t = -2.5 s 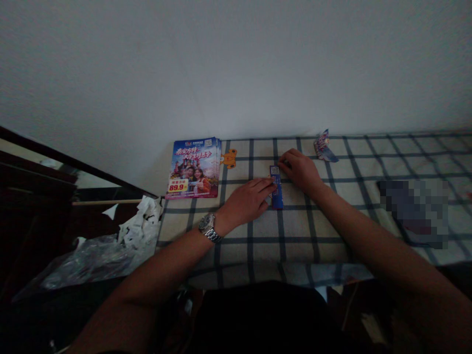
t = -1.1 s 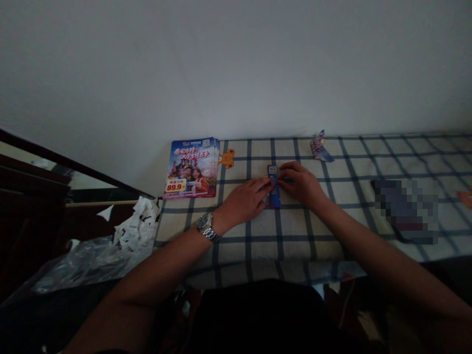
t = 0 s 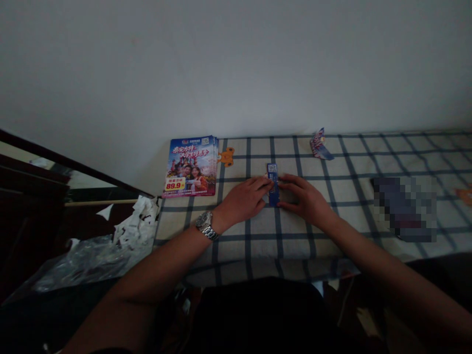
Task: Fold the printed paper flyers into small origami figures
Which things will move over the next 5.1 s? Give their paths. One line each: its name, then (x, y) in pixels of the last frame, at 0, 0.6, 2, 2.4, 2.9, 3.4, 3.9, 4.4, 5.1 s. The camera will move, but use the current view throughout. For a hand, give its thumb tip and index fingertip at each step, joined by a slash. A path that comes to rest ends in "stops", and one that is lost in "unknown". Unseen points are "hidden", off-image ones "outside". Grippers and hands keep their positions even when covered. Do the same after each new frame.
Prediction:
small folded printed paper flyer: (273, 185) (273, 185) (273, 185) (273, 186) (272, 185) (272, 185) (264, 178) (264, 179) (267, 181)
left hand: (263, 199)/(274, 186) (263, 199)/(275, 186) (263, 199)/(274, 186) (263, 198)/(274, 186) (264, 198)/(275, 187) (269, 200)/(277, 192) (263, 191)/(266, 179) (262, 191)/(266, 180) (263, 191)/(267, 183)
right hand: (280, 203)/(277, 188) (283, 205)/(277, 196) (289, 218)/(279, 205) (283, 195)/(274, 185) (280, 188)/(272, 177) (279, 188)/(271, 177) (280, 187)/(272, 179) (280, 187)/(272, 179) (278, 188)/(271, 183)

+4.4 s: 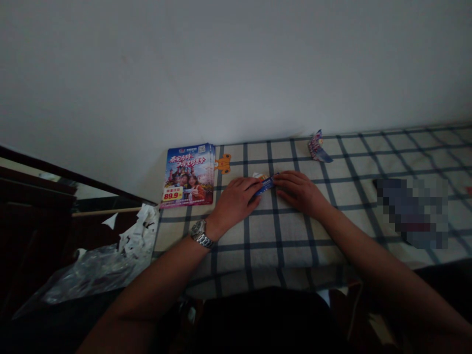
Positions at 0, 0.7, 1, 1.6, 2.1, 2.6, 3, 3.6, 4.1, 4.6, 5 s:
left hand: (261, 197)/(265, 185) (263, 197)/(266, 188) (262, 197)/(266, 189) (263, 195)/(266, 189) (260, 192)/(263, 188) (259, 191)/(263, 184) (258, 190)/(262, 187) (261, 195)/(266, 191) (259, 197)/(263, 194) (260, 199)/(263, 194) (256, 192)/(257, 191)
right hand: (280, 193)/(271, 185) (277, 193)/(270, 188) (276, 193)/(271, 189) (277, 192)/(271, 188) (276, 199)/(269, 192) (274, 198)/(265, 188) (270, 194)/(261, 187) (272, 194)/(265, 192) (273, 195)/(266, 192) (271, 197)/(264, 192) (273, 197)/(268, 193)

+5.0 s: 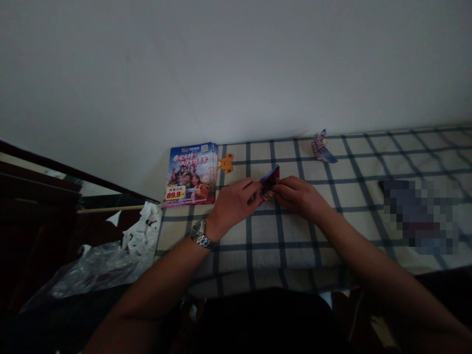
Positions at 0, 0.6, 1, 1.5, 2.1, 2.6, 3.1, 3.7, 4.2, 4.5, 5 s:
right hand: (275, 197)/(271, 194) (275, 198)/(266, 192) (275, 197)/(269, 194) (276, 196)/(272, 195) (277, 196)/(271, 194) (278, 192)/(278, 183) (281, 191)/(274, 182) (282, 189)/(275, 182) stops

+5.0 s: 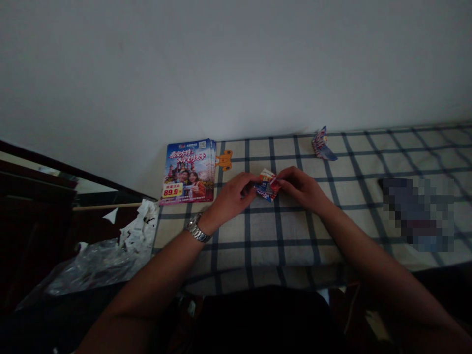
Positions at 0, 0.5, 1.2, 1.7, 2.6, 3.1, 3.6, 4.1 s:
small folded printed paper flyer: (267, 185) (268, 183) (267, 194) (270, 195) (274, 194) (273, 195) (271, 196) (271, 199)
left hand: (254, 190)/(260, 183) (256, 183)/(255, 177) (260, 183)/(254, 187) (261, 186)/(255, 190) (263, 190)/(257, 194) stops
right hand: (280, 185)/(278, 181) (282, 184)/(280, 180) (280, 188)/(274, 181) (281, 186)/(276, 178) (281, 183)/(276, 176) (279, 185)/(274, 181) (278, 186)/(273, 180) (275, 190)/(272, 188)

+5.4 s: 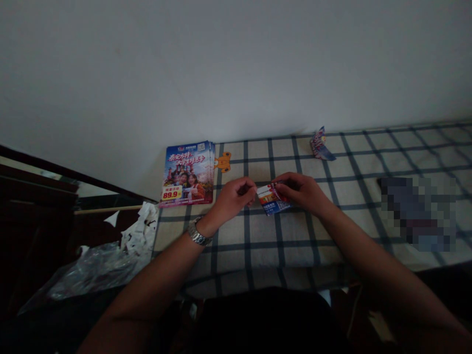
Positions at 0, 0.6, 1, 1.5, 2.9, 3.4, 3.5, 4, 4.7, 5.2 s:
small folded printed paper flyer: (272, 199) (273, 199) (272, 198) (266, 187) (266, 193) stops
left hand: (259, 190)/(255, 194) (262, 193)/(259, 195) (265, 196)/(262, 194) (258, 186)/(252, 186) (262, 194)/(264, 187) (260, 192)/(261, 184) stops
right hand: (276, 187)/(272, 185) (276, 188)/(271, 185) (276, 187)/(270, 184) (281, 184)/(277, 177) (275, 190)/(272, 181) (272, 192)/(271, 177) (272, 193)/(270, 178) (268, 194)/(267, 180) (269, 192)/(264, 180) (272, 189)/(263, 179)

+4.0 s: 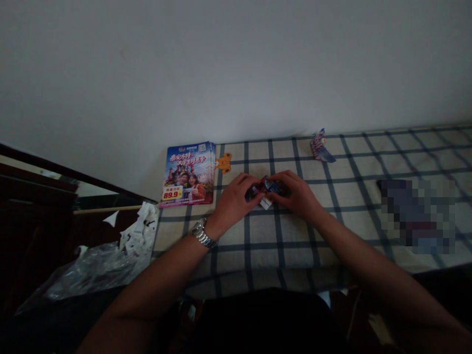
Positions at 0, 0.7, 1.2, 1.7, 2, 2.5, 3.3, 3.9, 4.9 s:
right hand: (268, 195)/(267, 181) (269, 193)/(265, 181) (272, 190)/(263, 180) (272, 190)/(263, 183) (271, 191)/(264, 185) (269, 194)/(263, 185) (275, 189)/(271, 183) stops

